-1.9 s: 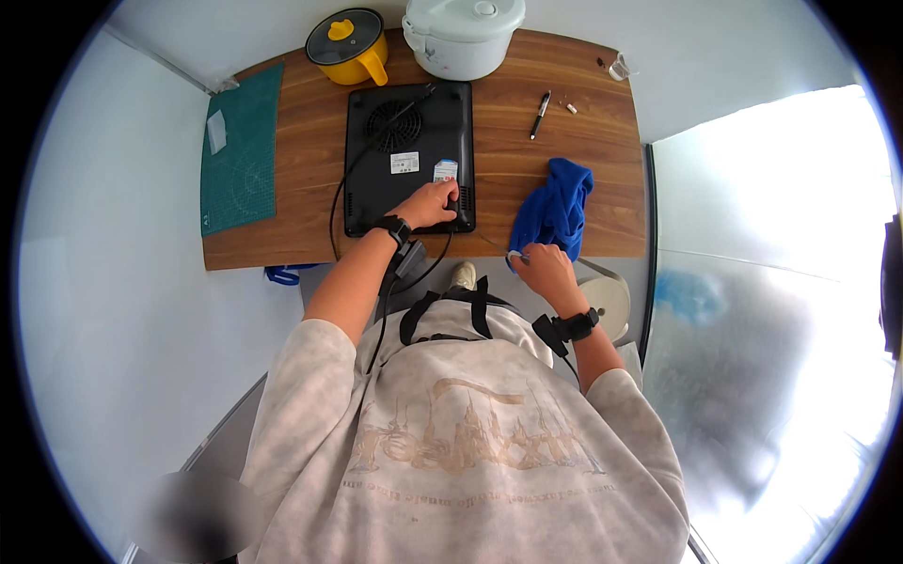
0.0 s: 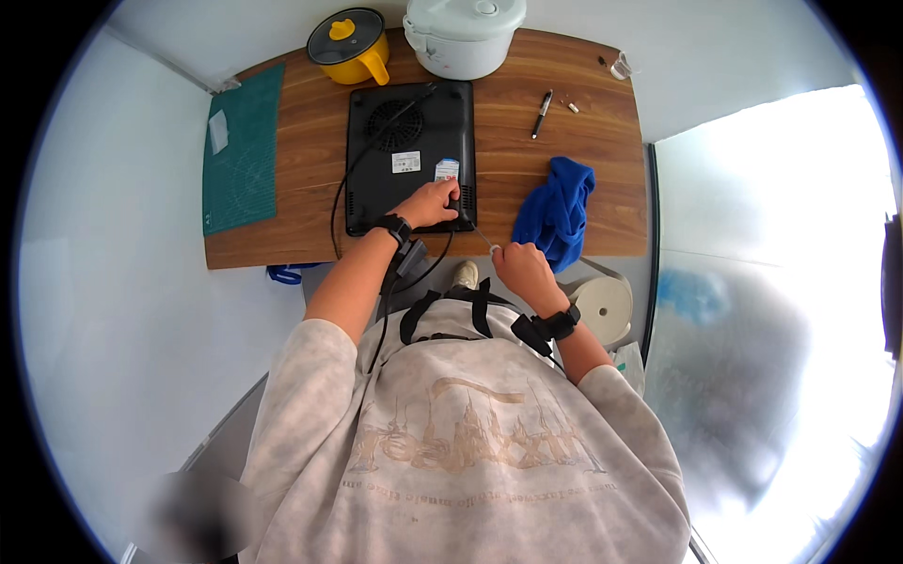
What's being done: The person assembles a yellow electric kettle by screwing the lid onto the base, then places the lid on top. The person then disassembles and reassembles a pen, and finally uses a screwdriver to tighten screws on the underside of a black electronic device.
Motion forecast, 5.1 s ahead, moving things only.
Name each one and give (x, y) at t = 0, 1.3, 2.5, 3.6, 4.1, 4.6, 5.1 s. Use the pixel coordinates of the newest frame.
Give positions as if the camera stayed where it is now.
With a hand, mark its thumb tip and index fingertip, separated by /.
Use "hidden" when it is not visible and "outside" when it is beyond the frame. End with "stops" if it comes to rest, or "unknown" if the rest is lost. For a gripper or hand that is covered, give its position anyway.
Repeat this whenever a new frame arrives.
screwdriver with gray and white handle: (495, 250) (482, 233) (506, 244) (498, 250) (497, 249) (494, 237) (490, 237)
right hand: (496, 253)/(508, 266) (492, 239)/(494, 240) (511, 252)/(518, 244) (502, 257)/(509, 253) (500, 255)/(507, 248) (502, 235)/(505, 229) (492, 238)/(504, 238)

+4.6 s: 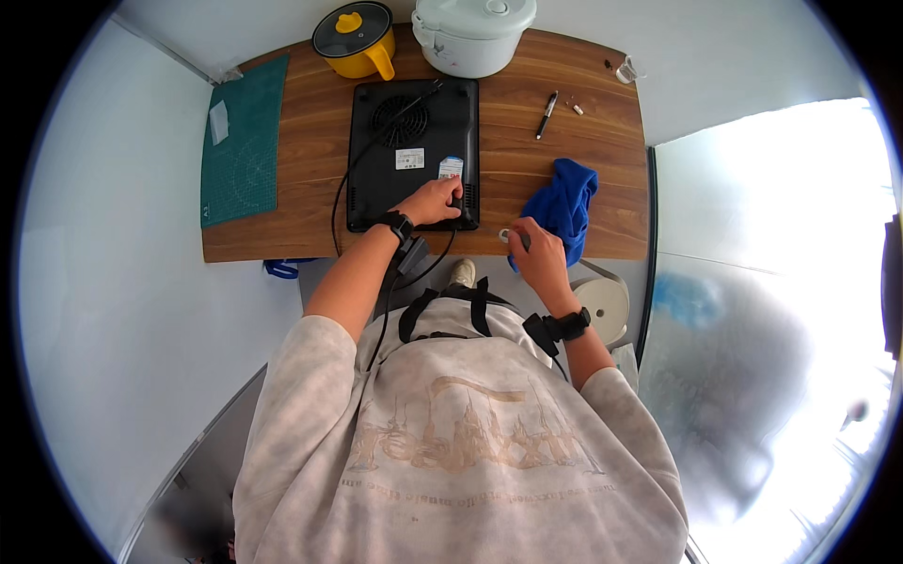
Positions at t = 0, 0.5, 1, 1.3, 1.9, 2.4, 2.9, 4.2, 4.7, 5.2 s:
screwdriver with gray and white handle: (505, 235) (500, 236) (505, 229) (501, 230) (527, 241) (532, 236) (526, 240) (521, 232) (511, 217) (509, 221)
right hand: (512, 234)/(516, 228) (503, 236)/(515, 237) (518, 241)/(510, 230) (515, 249)/(499, 232) (539, 256)/(537, 240) (538, 246)/(546, 237) (535, 240)/(545, 243) (513, 227)/(528, 218) (507, 218)/(526, 206) (501, 224)/(519, 212)

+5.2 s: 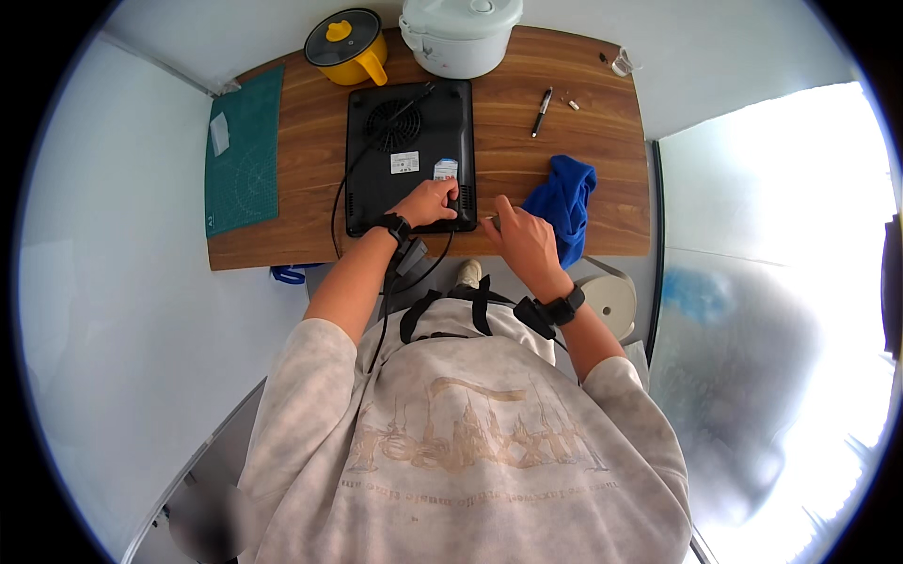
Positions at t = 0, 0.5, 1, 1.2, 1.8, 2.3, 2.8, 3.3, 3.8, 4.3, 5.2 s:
screwdriver with gray and white handle: (492, 221) (496, 233) (497, 246) (500, 246) (514, 234) (517, 241) (527, 237) (524, 248) (523, 250) (530, 246) (534, 253)
left hand: (454, 216)/(450, 199) (452, 217)/(449, 200) (454, 215)/(451, 198) (455, 214)/(451, 197) (456, 215)/(452, 198) (456, 215)/(452, 198) (464, 212)/(460, 195) (465, 209)/(461, 192) (467, 207)/(462, 190) (469, 205)/(464, 191) (473, 201)/(469, 188)
right hand: (485, 225)/(501, 212) (503, 244)/(509, 231) (507, 268)/(505, 253) (511, 267)/(511, 251) (528, 248)/(533, 234) (527, 257)/(524, 239) (533, 249)/(534, 236) (524, 256)/(530, 245) (523, 257)/(526, 249) (529, 254)/(532, 248) (534, 263)/(538, 253)

